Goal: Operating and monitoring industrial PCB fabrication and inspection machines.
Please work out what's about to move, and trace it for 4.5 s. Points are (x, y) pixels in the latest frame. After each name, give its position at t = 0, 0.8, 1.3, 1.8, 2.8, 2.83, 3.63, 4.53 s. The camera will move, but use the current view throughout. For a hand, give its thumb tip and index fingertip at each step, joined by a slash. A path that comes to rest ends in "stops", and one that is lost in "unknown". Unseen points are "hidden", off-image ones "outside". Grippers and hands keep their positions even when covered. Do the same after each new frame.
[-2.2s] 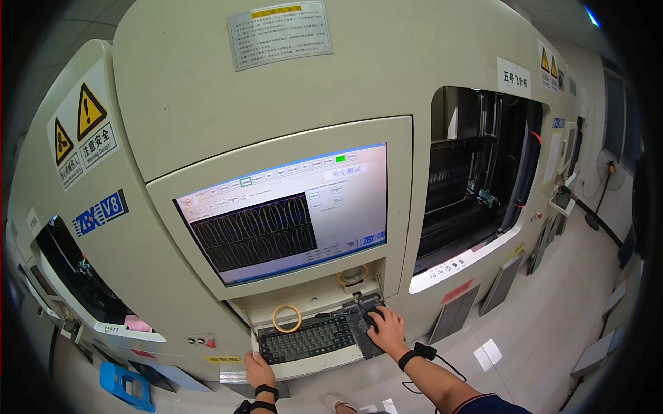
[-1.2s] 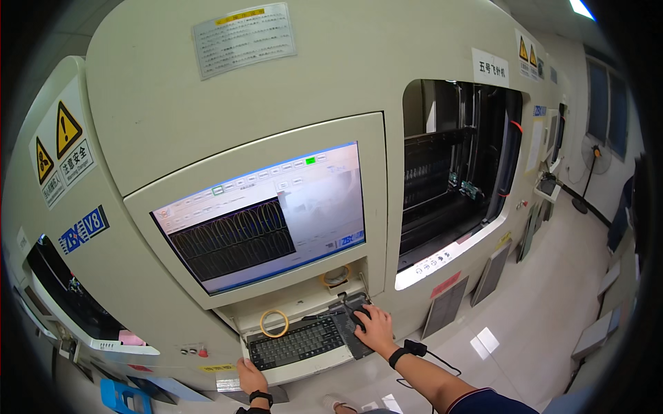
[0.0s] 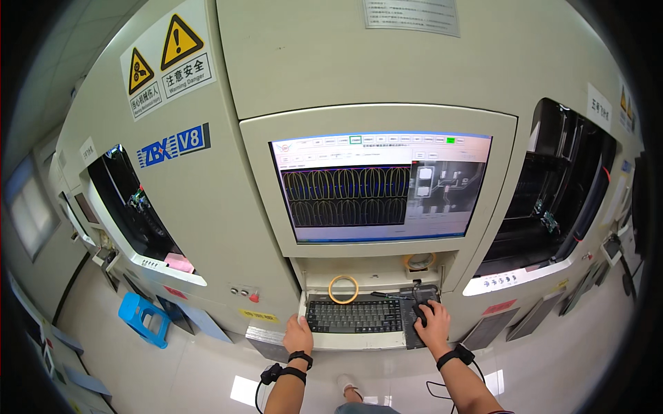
right hand: (420, 320)/(422, 308) (419, 320)/(422, 307) (419, 319)/(421, 307) (420, 319)/(422, 307) (417, 319)/(423, 303) (417, 318)/(424, 302) (396, 327)/(396, 322) (396, 327)/(395, 323)

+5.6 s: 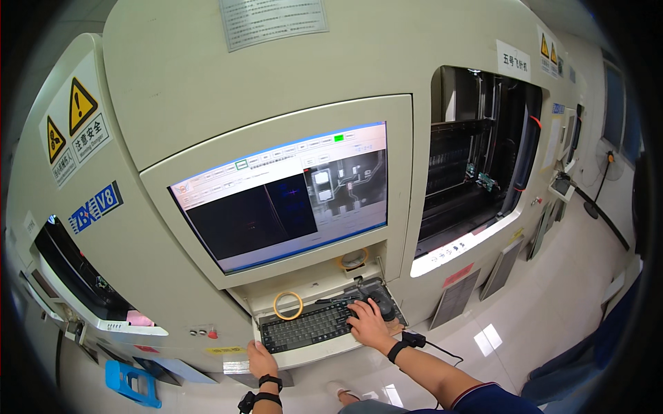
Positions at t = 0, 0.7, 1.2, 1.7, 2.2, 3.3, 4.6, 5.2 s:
right hand: (353, 327)/(351, 323) (352, 327)/(351, 323) (352, 328)/(351, 323) (352, 327)/(350, 321) (365, 322)/(358, 314) (347, 338)/(342, 328) stops

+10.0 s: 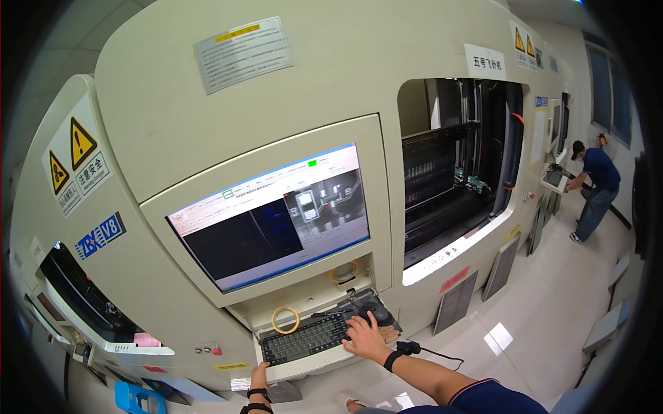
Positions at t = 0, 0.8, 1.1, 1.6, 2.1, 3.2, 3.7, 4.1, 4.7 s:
left hand: (267, 363)/(268, 363) (269, 360)/(269, 363) (268, 360)/(268, 363) (268, 360)/(267, 363) (267, 360)/(267, 362) (258, 360)/(255, 362) (233, 371)/(226, 371) (214, 380)/(203, 378) (213, 377)/(201, 374)
right hand: (345, 341)/(352, 333) (345, 342)/(349, 332) (345, 343)/(350, 334) (342, 349)/(341, 339) (340, 347)/(339, 331) (345, 365)/(344, 352) (440, 395)/(443, 390) outside (422, 411)/(421, 411)

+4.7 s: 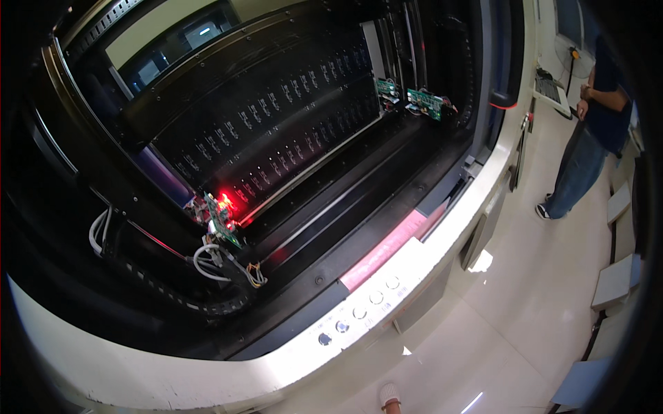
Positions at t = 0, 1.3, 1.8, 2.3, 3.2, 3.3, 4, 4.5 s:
large black PCB panel: (420, 302) hidden hidden hidden hidden hidden (469, 340) (474, 361)
right hand: outside outside outside outside (447, 275)/(452, 260) (448, 276)/(452, 262) (536, 312)/(535, 309) (582, 295)/(580, 287)

